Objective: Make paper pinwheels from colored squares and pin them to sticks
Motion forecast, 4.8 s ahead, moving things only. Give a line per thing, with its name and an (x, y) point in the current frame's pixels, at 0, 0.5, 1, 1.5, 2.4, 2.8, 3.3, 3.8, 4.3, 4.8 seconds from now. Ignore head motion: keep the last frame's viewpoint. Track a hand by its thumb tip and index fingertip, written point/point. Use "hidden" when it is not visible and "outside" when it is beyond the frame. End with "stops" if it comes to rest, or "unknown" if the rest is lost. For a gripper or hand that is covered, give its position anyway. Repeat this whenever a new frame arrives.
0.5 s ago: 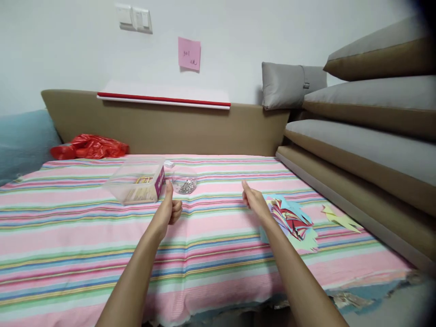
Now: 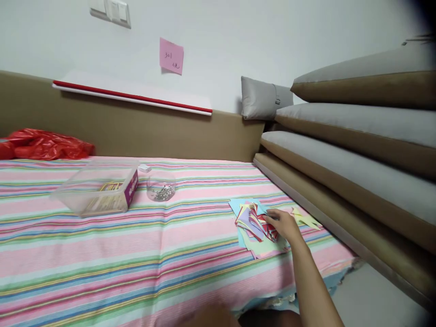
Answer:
light blue pinwheel paper: (267, 212) (265, 194) (192, 217) (191, 219) (192, 210) (191, 211) (195, 214) (202, 213) (192, 213) (182, 211)
left hand: outside (242, 270)/(240, 276) (192, 220)/(195, 215) (193, 218)/(194, 221) (194, 218)/(195, 217) (195, 221)/(194, 223) (196, 222)/(193, 219) (201, 225)/(196, 213) (192, 216)/(191, 221) (183, 214)/(181, 222)
right hand: (264, 216)/(264, 214) (269, 193)/(263, 197) (204, 211)/(204, 222) (205, 217)/(209, 205) (199, 222)/(199, 224) (198, 221)/(199, 223) (200, 217)/(197, 214) (205, 213)/(199, 212) (202, 214)/(198, 211) (191, 226)/(189, 227)

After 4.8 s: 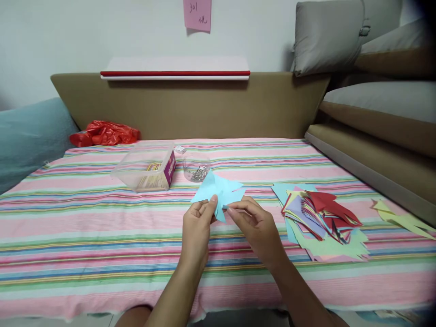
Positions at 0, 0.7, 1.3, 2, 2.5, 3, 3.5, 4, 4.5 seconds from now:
light blue pinwheel paper: (218, 193) (230, 195) (229, 196) (233, 212) (239, 194) (218, 192) (225, 194) (230, 196) (231, 195)
left hand: (220, 196)/(218, 204) (231, 201)/(229, 209) (232, 203)/(224, 213) (236, 216)/(218, 226) (240, 205)/(236, 200) (216, 193)/(219, 196) (226, 199)/(222, 204) (232, 202)/(230, 206) (233, 202)/(229, 207)
right hand: (230, 211)/(227, 211) (234, 202)/(236, 203) (232, 204)/(238, 203) (235, 212)/(230, 213) (241, 198)/(236, 191) (235, 207)/(247, 187) (234, 204)/(235, 207) (233, 204)/(240, 208) (233, 204)/(240, 208)

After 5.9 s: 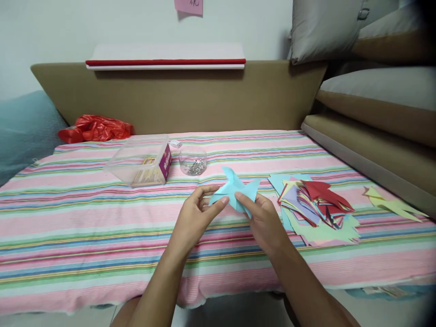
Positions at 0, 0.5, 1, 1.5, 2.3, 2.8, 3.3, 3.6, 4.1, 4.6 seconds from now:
light blue pinwheel paper: (234, 191) (227, 190) (214, 188) (224, 190) (230, 189) (217, 187) (153, 180) (152, 184) (158, 188) (166, 190)
left hand: (229, 200)/(223, 188) (229, 192)/(227, 194) (215, 187)/(214, 193) (228, 192)/(228, 195) (232, 195)/(230, 203) (219, 187)/(211, 207) (144, 178)/(157, 183) (140, 180)/(160, 185) (144, 184)/(161, 208) (153, 189)/(171, 203)
right hand: (236, 193)/(232, 194) (231, 191)/(225, 193) (226, 203)/(225, 202) (232, 195)/(234, 196) (232, 195)/(234, 198) (227, 210)/(229, 203) (150, 131)/(150, 135) (144, 162)/(142, 164) (195, 163)/(194, 164) (191, 167)/(193, 165)

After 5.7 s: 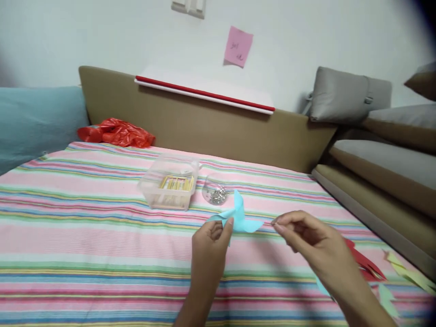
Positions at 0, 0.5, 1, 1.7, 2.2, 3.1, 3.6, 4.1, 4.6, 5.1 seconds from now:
light blue pinwheel paper: (236, 218) (276, 236) (280, 238) (287, 241) (288, 242) (292, 247) (291, 250) (292, 253) (294, 262) (295, 225)
small metal pin: (272, 223) (285, 247) (283, 248) (287, 249) hidden hidden hidden hidden hidden hidden
left hand: (235, 219)/(224, 238) (278, 237)/(264, 250) (280, 241)/(271, 253) (287, 248)/(277, 261) (289, 249)/(280, 264) (285, 252)/(287, 249) (285, 253)/(289, 252) (283, 255)/(290, 254) (281, 259)/(295, 252) (264, 232)/(266, 229)
right hand: (277, 226)/(276, 225) (291, 249)/(284, 251) (291, 249)/(285, 248) (293, 251)/(288, 253) (292, 251)/(290, 253) (292, 250)/(286, 247) (292, 251)/(289, 251) (294, 256)/(293, 253) (302, 261)/(305, 260) (296, 230)/(293, 226)

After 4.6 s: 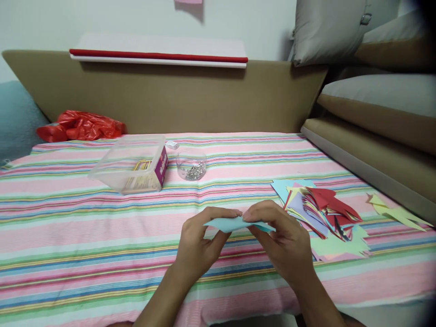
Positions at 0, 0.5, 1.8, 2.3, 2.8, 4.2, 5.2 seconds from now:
light blue pinwheel paper: (238, 224) (240, 187) (274, 168) (275, 169) (266, 190) (270, 209) (256, 203)
small metal pin: hidden hidden hidden hidden hidden (266, 199) (250, 194)
thin wooden stick: hidden hidden hidden (223, 168) (225, 191) (197, 182) (221, 190)
left hand: (229, 224)/(238, 215) (208, 201)/(214, 198) (155, 140)/(146, 145) (227, 172)/(230, 185) (227, 196)/(230, 195) (200, 180)/(203, 182) (222, 192)/(208, 196)
right hand: (249, 222)/(245, 221) (239, 193)/(239, 189) (273, 167)/(273, 169) (279, 169)/(272, 168) (263, 191)/(261, 190) (267, 204)/(269, 204) (256, 199)/(256, 197)

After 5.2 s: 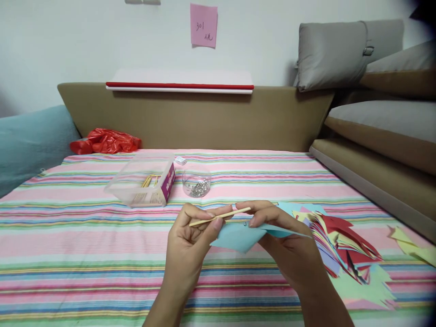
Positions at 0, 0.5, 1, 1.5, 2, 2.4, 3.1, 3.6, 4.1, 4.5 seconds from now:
light blue pinwheel paper: (251, 235) (263, 235) (267, 246) (250, 237) (254, 241) (254, 243) (254, 244) (255, 247) stops
small metal pin: (245, 224) (260, 229) (264, 237) (250, 224) (254, 224) (254, 226) (254, 226) (253, 230) stops
thin wooden stick: (219, 216) (201, 209) (222, 217) (240, 218) (244, 221) (246, 223) stops
left hand: (220, 219)/(207, 221) (205, 209)/(194, 202) (225, 221)/(217, 205) (229, 234)/(240, 221) (232, 237)/(242, 227) (232, 237)/(244, 229) (232, 238)/(244, 231) (232, 242)/(242, 230) (233, 241)/(243, 230) (233, 243)/(245, 233)
right hand: (251, 230)/(251, 228) (264, 231)/(265, 232) (267, 237)/(268, 240) (256, 230)/(256, 230) (260, 232)/(260, 230) (260, 233)/(262, 230) (259, 232)/(262, 231) (259, 233)/(261, 235) (265, 236)/(266, 237) (261, 234)/(264, 236)

